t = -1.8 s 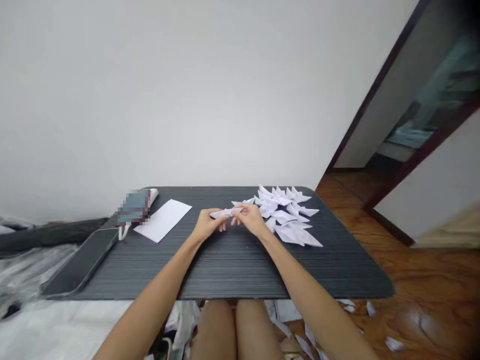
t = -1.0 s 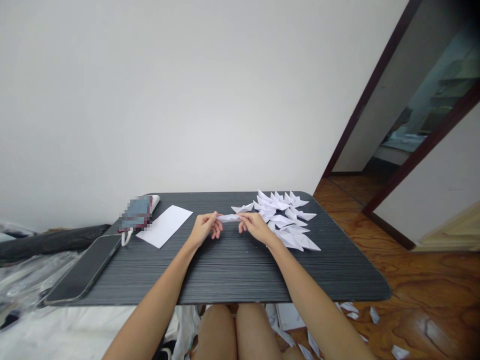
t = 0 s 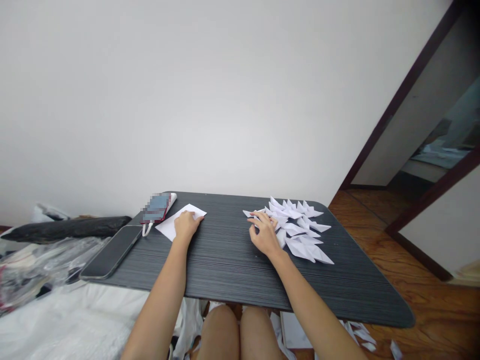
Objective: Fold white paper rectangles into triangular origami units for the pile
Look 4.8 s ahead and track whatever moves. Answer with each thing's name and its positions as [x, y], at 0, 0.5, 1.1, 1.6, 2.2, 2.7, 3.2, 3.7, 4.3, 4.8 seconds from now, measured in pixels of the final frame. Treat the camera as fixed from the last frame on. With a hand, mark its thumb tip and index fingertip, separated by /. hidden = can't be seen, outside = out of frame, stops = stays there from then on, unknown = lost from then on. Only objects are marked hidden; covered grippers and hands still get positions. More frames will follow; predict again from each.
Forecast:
folded white paper boat: [259, 220] [261, 222] [268, 227] [268, 227] [268, 227] [268, 227] [268, 227] hidden hidden hidden
white paper sheet: [180, 221] [181, 221] [226, 232] [231, 221] [231, 224] [234, 233] [237, 241] [239, 235] [242, 230] [246, 233]
left hand: [203, 216]/[195, 214] [195, 211]/[195, 211] [222, 212]/[221, 215] [228, 217]/[229, 217] [226, 214]/[225, 206] [231, 221]/[232, 212] [237, 223]/[238, 219] [237, 221]/[236, 213] [233, 217]/[236, 216] [237, 222]/[241, 225]
right hand: [254, 226]/[246, 223] [251, 228]/[243, 227] [239, 225]/[232, 226] [246, 225]/[236, 215] [242, 232]/[234, 216] [241, 224]/[237, 214] [241, 225]/[246, 223] [245, 221]/[248, 221] [250, 214]/[252, 217] [252, 214]/[251, 216]

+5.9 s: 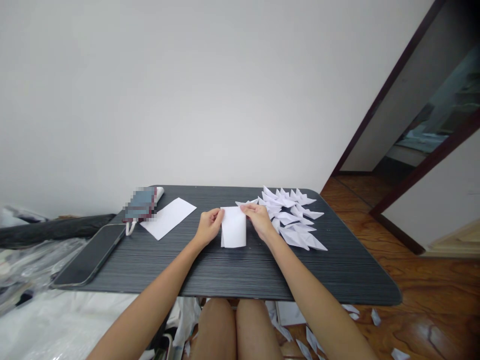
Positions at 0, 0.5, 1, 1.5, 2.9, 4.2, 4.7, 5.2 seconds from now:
white paper sheet: [233, 227] [231, 221] [227, 212] [226, 226] [245, 203] [249, 201] [252, 215] [251, 213]
left hand: [225, 212]/[219, 224] [218, 207]/[216, 220] [211, 204]/[214, 214] [240, 213]/[235, 218] [237, 196]/[243, 196] [242, 202]/[245, 203] [247, 214]/[248, 220] [245, 209]/[244, 215]
right hand: [240, 207]/[240, 208] [235, 214]/[236, 218] [237, 213]/[236, 219] [234, 219]/[234, 227] [248, 200]/[242, 196] [256, 201]/[246, 201] [246, 205]/[244, 208] [247, 203]/[248, 208]

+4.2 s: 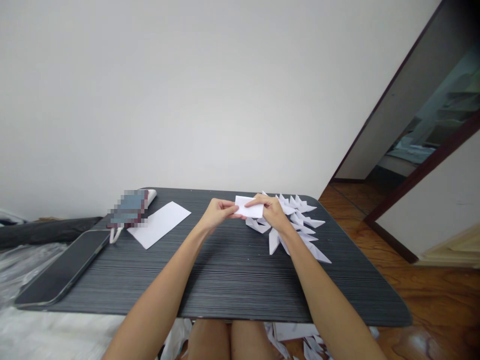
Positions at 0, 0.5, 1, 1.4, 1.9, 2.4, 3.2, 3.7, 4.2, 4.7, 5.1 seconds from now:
white paper sheet: [248, 207] [251, 222] [251, 220] [242, 216] [240, 207] [247, 204] stops
left hand: [242, 208]/[245, 209] [246, 221]/[247, 227] [244, 216]/[243, 222] [240, 204]/[238, 216] [228, 196]/[233, 203] [238, 204]/[242, 197] [239, 205]/[241, 204] [239, 203]/[240, 200] [238, 205]/[239, 197] [242, 208]/[243, 199] [236, 209]/[244, 203]
right hand: [256, 207]/[245, 207] [246, 211]/[243, 215] [247, 208]/[247, 215] [242, 208]/[242, 214] [242, 202]/[242, 209] [253, 196]/[250, 206] [250, 201]/[252, 205] [250, 202]/[256, 206] [248, 205]/[255, 193] [245, 209]/[248, 190] [252, 208]/[247, 202]

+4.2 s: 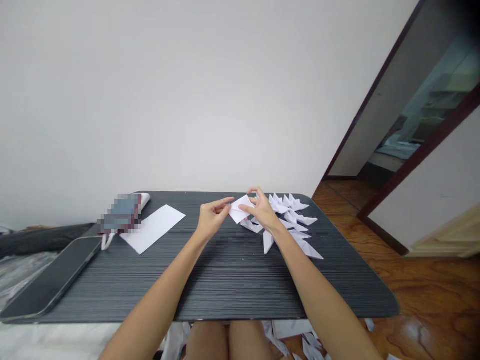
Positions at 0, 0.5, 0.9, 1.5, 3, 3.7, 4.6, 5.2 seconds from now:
white paper sheet: [240, 209] [239, 211] [240, 207] [241, 215] [242, 216] [240, 219] [237, 210] [223, 231]
left hand: [232, 207]/[233, 199] [236, 209]/[237, 200] [229, 211]/[237, 204] [236, 212]/[234, 225] [237, 210]/[237, 215] [234, 209]/[233, 219] [231, 207]/[236, 203] [224, 220]/[224, 214]
right hand: [241, 206]/[248, 194] [238, 210]/[241, 192] [245, 209]/[241, 203] [238, 215]/[241, 221] [245, 213]/[238, 215] [240, 212]/[237, 220] [238, 206]/[238, 205] [227, 224]/[226, 220]

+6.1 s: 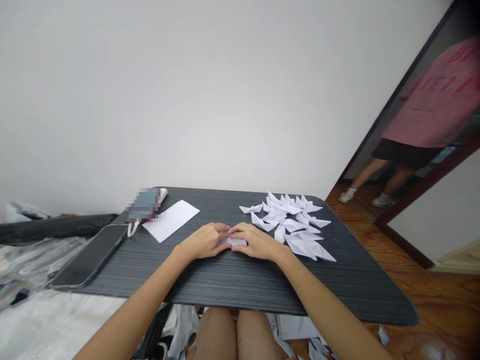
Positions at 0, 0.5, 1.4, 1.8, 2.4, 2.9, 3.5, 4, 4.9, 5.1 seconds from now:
white paper sheet: [234, 240] [228, 234] [229, 237] [230, 234] [231, 236] [234, 237] [233, 237] [234, 238] [234, 216] [236, 202]
left hand: [229, 246]/[234, 237] [226, 245]/[229, 243] [214, 233]/[216, 232] [226, 245]/[230, 243] [226, 238]/[230, 228] [224, 237]/[226, 240] [224, 240]/[224, 237] [222, 248]/[234, 248] [219, 208]/[224, 214] [224, 197]/[229, 194]
right hand: [234, 249]/[229, 241] [234, 240]/[231, 242] [240, 235]/[235, 228] [238, 247]/[231, 240] [236, 238]/[240, 229] [244, 238]/[240, 240] [243, 238]/[241, 237] [249, 248]/[237, 247] [243, 220]/[243, 218] [247, 206]/[246, 206]

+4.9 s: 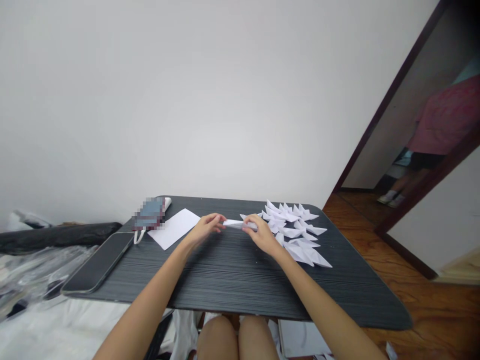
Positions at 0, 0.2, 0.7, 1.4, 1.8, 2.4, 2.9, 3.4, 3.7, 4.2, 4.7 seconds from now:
white paper sheet: [235, 224] [238, 210] [246, 215] [246, 213] [246, 212] [245, 212] [246, 216] [246, 225] [244, 225] [244, 220] [244, 212]
left hand: [222, 217]/[227, 222] [227, 206]/[231, 204] [234, 220]/[238, 217] [233, 215]/[236, 211] [230, 214]/[233, 207] [231, 215]/[234, 215] [234, 221]/[237, 222] [234, 224]/[235, 222] [234, 222]/[233, 220] [232, 218]/[232, 216] [232, 215]/[232, 215]
right hand: [244, 228]/[244, 226] [248, 214]/[247, 214] [250, 216]/[251, 215] [252, 216]/[250, 215] [251, 216]/[250, 215] [260, 212]/[258, 213] [260, 215]/[261, 215] [256, 225]/[252, 223] [255, 223]/[249, 218] [257, 216]/[253, 214] [254, 214]/[253, 217]

